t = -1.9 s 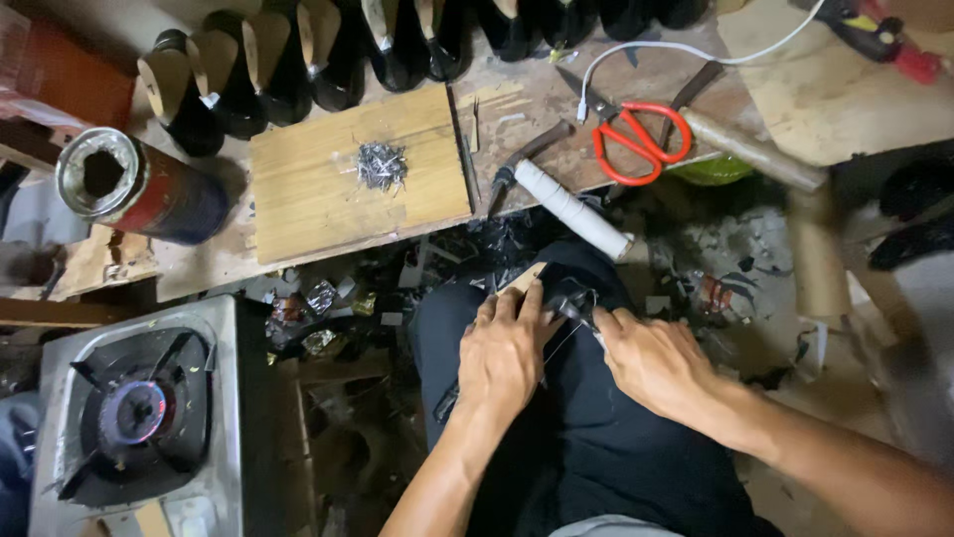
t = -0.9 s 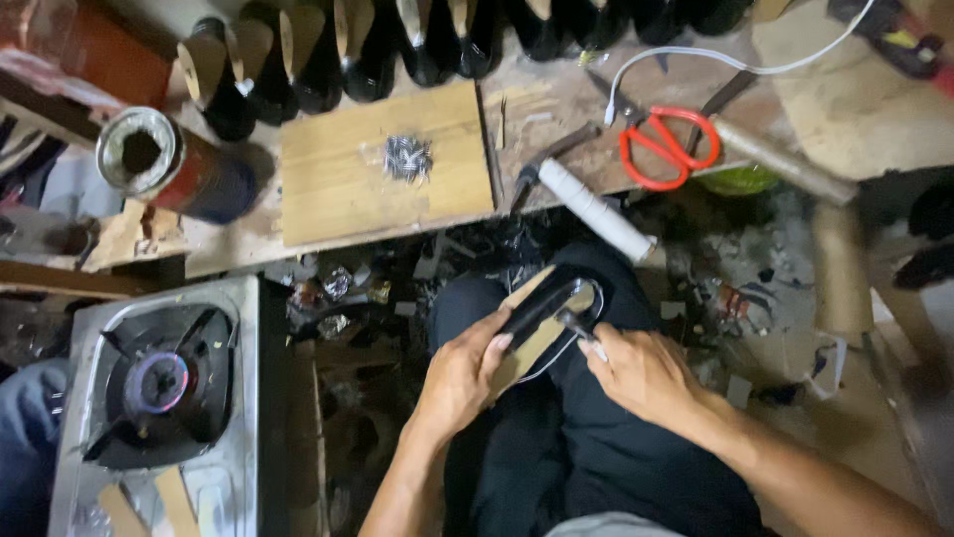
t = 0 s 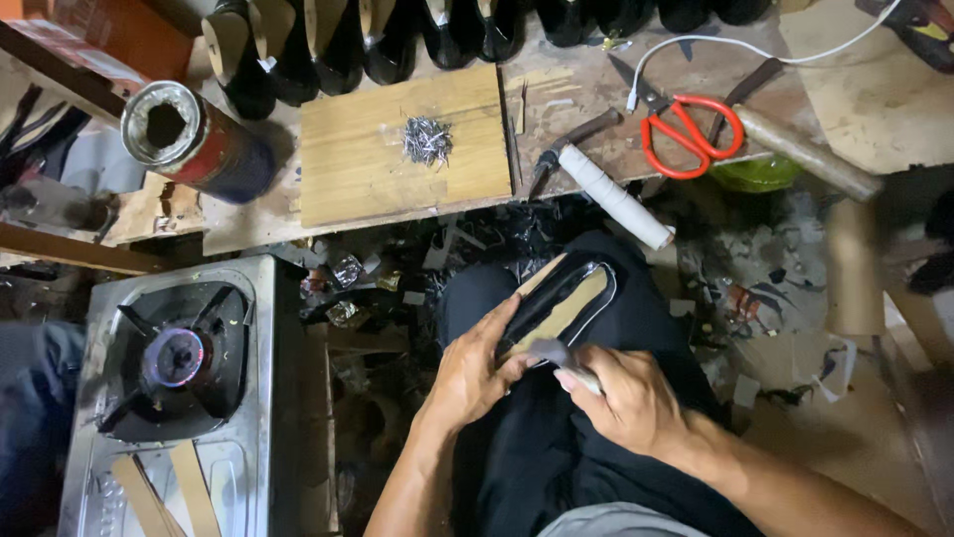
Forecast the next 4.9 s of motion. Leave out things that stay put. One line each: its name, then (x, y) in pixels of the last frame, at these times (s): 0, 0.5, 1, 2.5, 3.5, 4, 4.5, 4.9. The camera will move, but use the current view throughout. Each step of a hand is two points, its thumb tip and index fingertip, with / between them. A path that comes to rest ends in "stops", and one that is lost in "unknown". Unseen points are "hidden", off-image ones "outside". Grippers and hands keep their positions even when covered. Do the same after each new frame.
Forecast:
black shoe on a wooden last: (549, 316) (549, 314) (553, 314) (552, 313) (567, 303) stops
metal pincers with white-wrapped handles: (569, 365) (551, 366) (567, 413) (569, 376) (591, 351) (589, 334) (607, 343) (607, 331)
left hand: (527, 361)/(510, 295) (513, 370)/(508, 294) (596, 283)/(609, 235) (513, 365)/(519, 322) (540, 347)/(548, 296) (546, 324)/(545, 277) (545, 335)/(550, 279) (564, 320)/(558, 273)
right hand: (561, 364)/(574, 355) (554, 376)/(579, 379) (565, 427)/(563, 410) (583, 404)/(579, 357) (594, 379)/(587, 355) (625, 369)/(596, 313) (609, 367)/(601, 365) (626, 351)/(610, 312)

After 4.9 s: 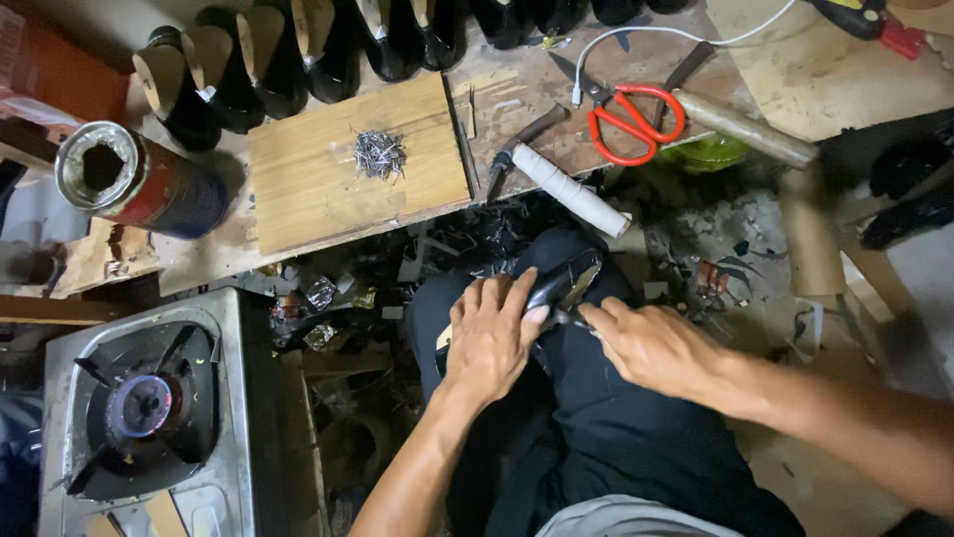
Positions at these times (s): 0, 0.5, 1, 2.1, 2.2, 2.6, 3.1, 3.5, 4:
black shoe on a wooden last: (534, 298) (544, 300) (536, 296) (531, 295) (530, 296) (526, 299) (530, 354) (576, 397) (596, 393)
metal pincers with white-wrapped handles: (584, 324) (610, 330) (581, 304) (548, 365) (534, 338) (576, 316) (656, 300) (664, 339) (622, 336)
left hand: (540, 318)/(528, 272) (538, 324)/(528, 256) (535, 307)/(531, 242) (459, 346)/(461, 311) (453, 349)/(462, 310) (452, 345)/(460, 311) (448, 357)/(468, 322) (564, 358)/(545, 287) (596, 342)/(572, 270)
right hand: (605, 341)/(585, 305) (595, 338)/(598, 318) (574, 316)/(596, 322) (536, 363)/(560, 364) (544, 362)/(563, 360) (582, 335)/(585, 324) (654, 319)/(649, 321) (655, 364)/(633, 325) (652, 360)/(606, 310)

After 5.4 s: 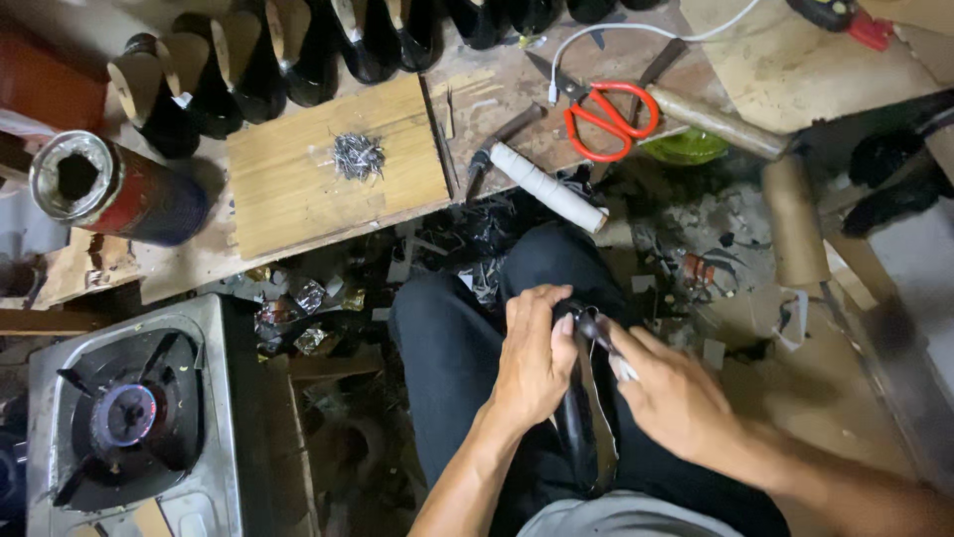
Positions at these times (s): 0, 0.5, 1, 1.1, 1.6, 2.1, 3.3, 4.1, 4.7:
black shoe on a wooden last: (581, 403) (582, 408) (580, 414) (578, 410) (573, 405) (572, 398) (467, 360) (483, 368) (492, 370)
metal pincers with white-wrapped handles: (611, 351) (602, 361) (601, 367) (607, 371) (595, 355) (640, 393) (489, 372) (507, 397) (507, 419)
left hand: (566, 326)/(567, 293) (562, 327)/(560, 302) (559, 334)/(563, 308) (556, 333)/(559, 307) (519, 305)/(550, 305) (522, 302)/(548, 307) (451, 353)/(435, 320) (464, 377)/(459, 341) (466, 387)/(464, 356)
right hand: (624, 377)/(604, 314) (615, 391)/(597, 317) (611, 390)/(597, 337) (611, 392)/(597, 355) (601, 378)/(611, 367) (615, 397)/(620, 370) (504, 378)/(484, 329) (521, 418)/(515, 396) (517, 427)/(507, 386)

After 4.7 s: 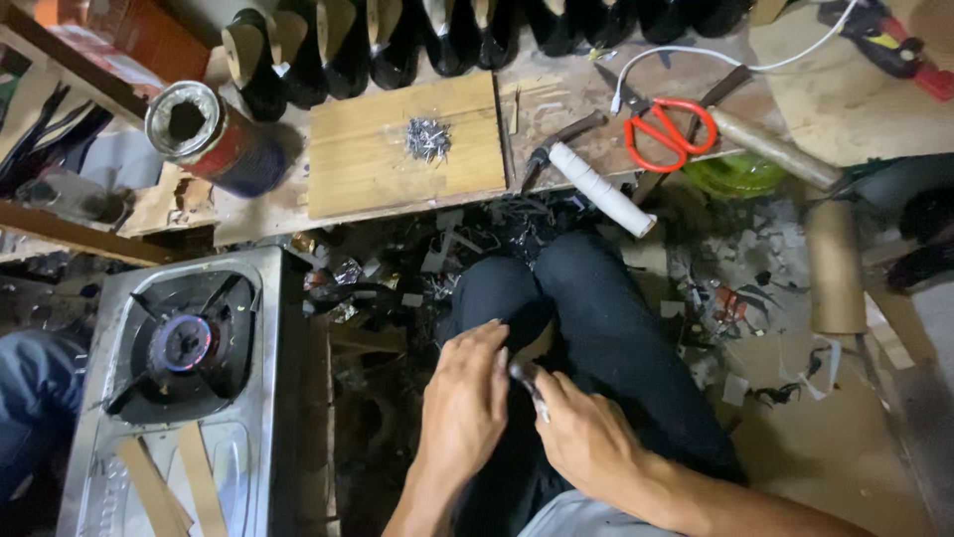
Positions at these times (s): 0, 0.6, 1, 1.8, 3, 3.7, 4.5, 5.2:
black shoe on a wooden last: (525, 346) (555, 301) (556, 299) (556, 290) (556, 295) (556, 296) (559, 298) (563, 300)
metal pincers with white-wrapped handles: (534, 394) (624, 450) (624, 454) (630, 440) stops
hammer with white-wrapped handle: (589, 180) (589, 180) (589, 180) (585, 175) (580, 367) (539, 365) (554, 350) (804, 369)
left hand: (499, 358)/(501, 329) (474, 306)/(490, 289) (515, 352)/(492, 287) (512, 340)/(499, 292) (522, 355)/(475, 292) (524, 354)/(485, 294) (520, 356)/(481, 301) (552, 346)/(533, 266)
right hand: (537, 410)/(533, 370) (627, 464)/(607, 423) (609, 440)/(587, 403) (587, 197)/(583, 152) (558, 386)/(556, 326) (556, 390)/(543, 333) (549, 381)/(542, 344) (715, 381)/(699, 358)

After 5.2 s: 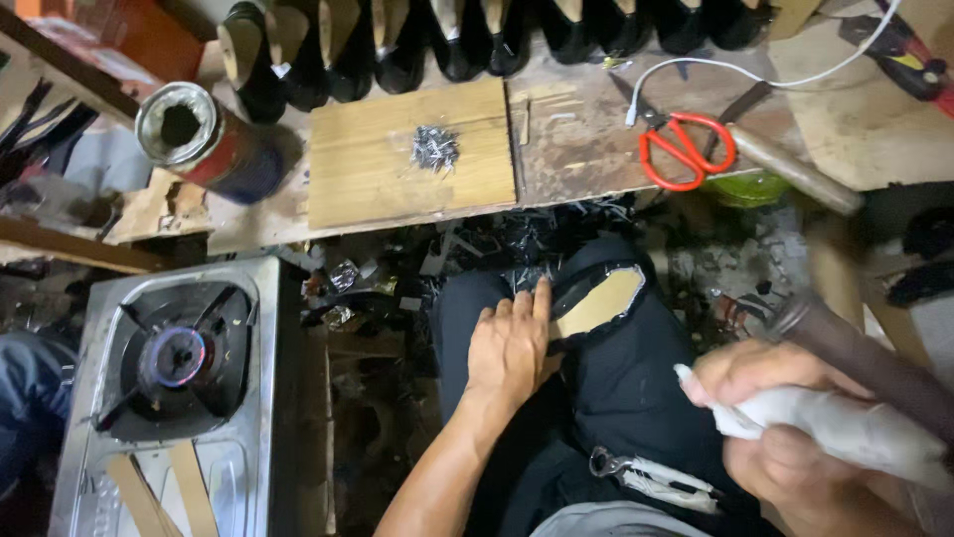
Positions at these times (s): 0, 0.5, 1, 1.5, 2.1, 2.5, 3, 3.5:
black shoe on a wooden last: (569, 316) (567, 318) (566, 322) (541, 311) (563, 324) (555, 280) (565, 282) (572, 269)
hammer with white-wrapped handle: (835, 421) (887, 381) (855, 334) (719, 246) (590, 176) stops
left hand: (557, 363)/(540, 281) (554, 369)/(533, 285) (546, 373)/(532, 285) (520, 326)/(524, 283) (507, 331)/(601, 336) (505, 259)/(587, 256) (512, 257)/(587, 253) (518, 251)/(592, 246)
right hand: (737, 424)/(718, 395) (790, 370)/(773, 336) (771, 351)/(784, 317) (692, 277)/(715, 231) (586, 202)/(578, 153) (614, 281)/(607, 244) (645, 317)/(647, 272) (602, 373)/(631, 280)

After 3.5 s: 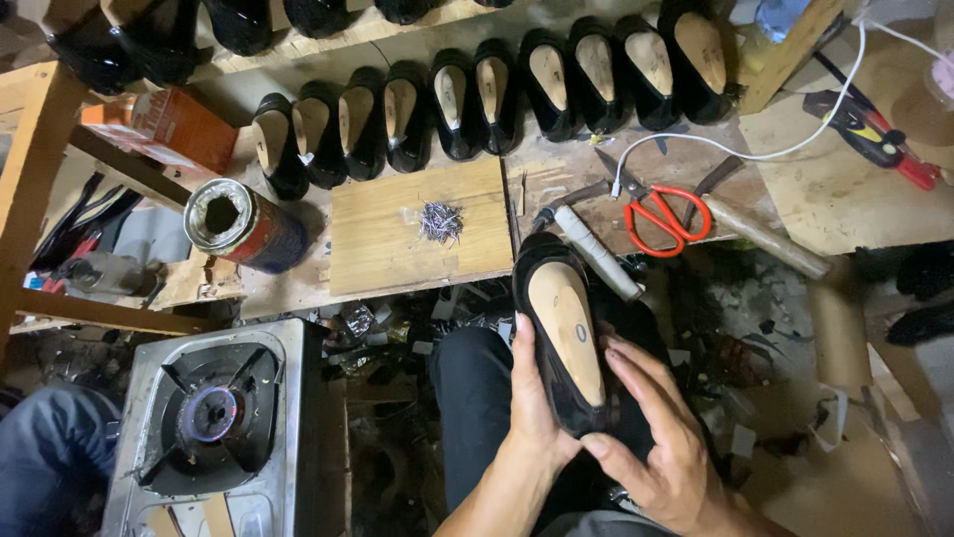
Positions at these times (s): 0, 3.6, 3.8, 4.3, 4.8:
bare wooden shoe last: hidden outside (132, 42) (474, 301) (273, 382)
left hand: (516, 318)/(583, 312) outside (175, 268)/(175, 185) (519, 393)/(457, 357) (524, 402)/(516, 385)
right hand: (591, 438)/(615, 350) (514, 270)/(529, 228) (519, 300)/(529, 255) (496, 341)/(501, 307) (315, 376)/(299, 345)

